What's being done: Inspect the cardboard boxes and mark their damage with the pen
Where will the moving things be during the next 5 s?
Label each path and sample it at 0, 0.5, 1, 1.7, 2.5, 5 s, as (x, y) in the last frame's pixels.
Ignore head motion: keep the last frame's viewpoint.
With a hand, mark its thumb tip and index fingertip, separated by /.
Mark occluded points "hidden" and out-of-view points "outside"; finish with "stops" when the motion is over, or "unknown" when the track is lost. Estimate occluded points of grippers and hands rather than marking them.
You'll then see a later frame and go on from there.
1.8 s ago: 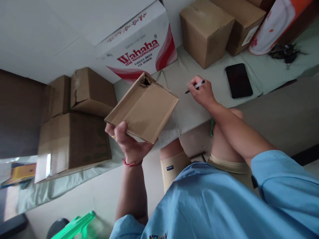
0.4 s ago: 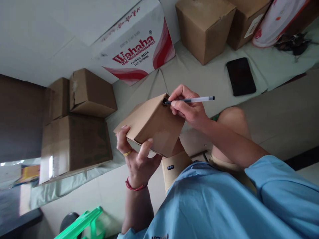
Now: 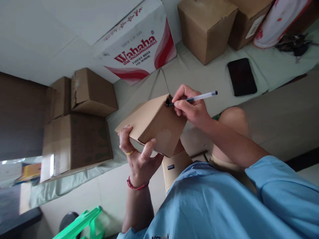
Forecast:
cardboard box with large torn corner hole: (152, 125) (153, 124) (162, 118) (158, 122) (155, 119) (99, 124)
black and white pen: (194, 98) (212, 84) (204, 92) stops
black smartphone: (242, 77) (242, 77) (242, 77) (240, 76) (225, 82) (249, 72)
left hand: (159, 145)/(156, 143) (157, 143)/(147, 139) (169, 138)/(144, 133) (165, 137)/(143, 135) (164, 137)/(138, 129) (113, 104)/(85, 102)
right hand: (174, 102)/(176, 103) (199, 75)/(196, 75) (209, 92)/(209, 80) (230, 90)/(256, 73) (218, 93)/(235, 83) (240, 85)/(261, 70)

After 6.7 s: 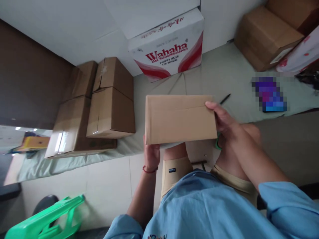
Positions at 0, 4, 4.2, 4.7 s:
cardboard box with small crushed corner: (180, 119) (193, 119) (183, 134) (185, 128)
left hand: (146, 139)/(154, 130) (171, 153)/(162, 131) (150, 147)/(156, 138) (165, 146)/(161, 132)
right hand: (205, 99)/(197, 103) (214, 101)/(209, 92) (212, 118)/(206, 101) (212, 109)/(206, 101)

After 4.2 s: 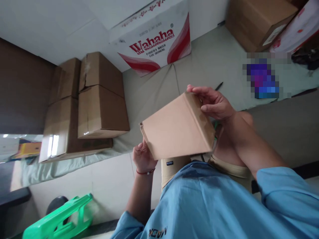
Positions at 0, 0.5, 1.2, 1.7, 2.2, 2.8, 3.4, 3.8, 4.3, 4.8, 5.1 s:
black and white pen: (218, 87) (218, 87) (213, 91) (217, 77) (142, 93) (150, 93) (149, 96) (150, 95) (149, 95) (145, 96) (146, 96)
cardboard box with small crushed corner: (177, 127) (178, 122) (190, 128) (192, 127) (190, 129) (186, 131) stops
left hand: (143, 143)/(148, 134) (157, 141)/(153, 127) (166, 132)/(164, 123) (173, 124)/(174, 118) (173, 125)/(176, 122) (173, 127)/(173, 119) stops
right hand: (201, 109)/(194, 91) (201, 100)/(195, 92) (216, 94)/(213, 85) (219, 83)/(219, 82) (149, 99)/(152, 97) (152, 93)/(165, 105) (157, 98)/(165, 107) (160, 99)/(167, 106) (160, 96)/(169, 105) stops

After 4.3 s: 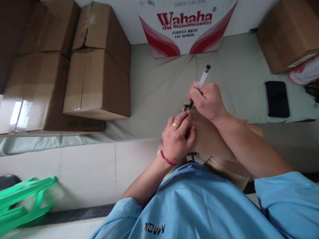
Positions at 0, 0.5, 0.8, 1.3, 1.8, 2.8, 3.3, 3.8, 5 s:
black and white pen: (200, 86) (202, 86) (203, 86) (208, 85) (236, 80) (233, 88) stops
black smartphone: (277, 99) (277, 99) (277, 99) (277, 99) (277, 99) (277, 96) (274, 102) (220, 114) (277, 97)
cardboard box with small crushed corner: (208, 135) (208, 136) (208, 136) (208, 136) (213, 132) (214, 131) (214, 131) (208, 134) (214, 129)
left hand: (192, 126)/(194, 119) (192, 126)/(193, 119) (192, 126)/(194, 120) (192, 127)/(194, 120) (191, 123)/(192, 117) (196, 128)/(198, 125) (200, 128)/(200, 126) (195, 125)/(200, 127) (193, 124)/(197, 128)
right hand: (188, 88)/(195, 101) (191, 89)/(197, 100) (191, 90)/(197, 100) (195, 85)/(198, 98) (232, 82)/(227, 81) (264, 106)/(287, 103) (263, 105)/(284, 100) (213, 132)/(231, 109) (259, 106)/(287, 100)

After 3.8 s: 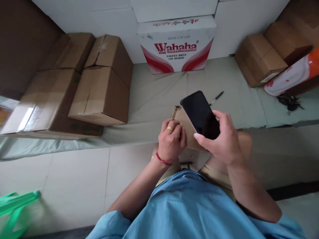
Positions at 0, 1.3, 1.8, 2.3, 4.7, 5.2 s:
black smartphone: (200, 116) (255, 105) (253, 105) stops
cardboard box with small crushed corner: (193, 135) (198, 130) (199, 130) (200, 129) hidden hidden
right hand: (197, 132)/(210, 113) (242, 113)/(263, 108) unknown

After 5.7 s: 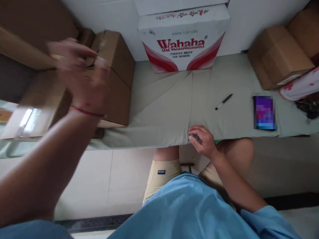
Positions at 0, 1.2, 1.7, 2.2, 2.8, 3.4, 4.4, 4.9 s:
long narrow cardboard box with white label: (278, 57) (269, 59) (234, 91) (177, 141) (191, 150) (186, 161) (198, 158) (205, 170)
left hand: (127, 74)/(122, 68) (160, 106)/(158, 98) (156, 104)/(155, 100) (145, 141)/(150, 127) (159, 163)/(160, 137) (163, 155)/(167, 147) (177, 178)/(169, 151) (165, 155)/(173, 161)
right hand: (189, 137)/(188, 135) (281, 55)/(284, 69) (271, 105)/(263, 110) (206, 119)/(204, 119) (236, 130)/(222, 129) (242, 148)/(231, 139) (242, 146)/(230, 141) (282, 198)/(249, 136)

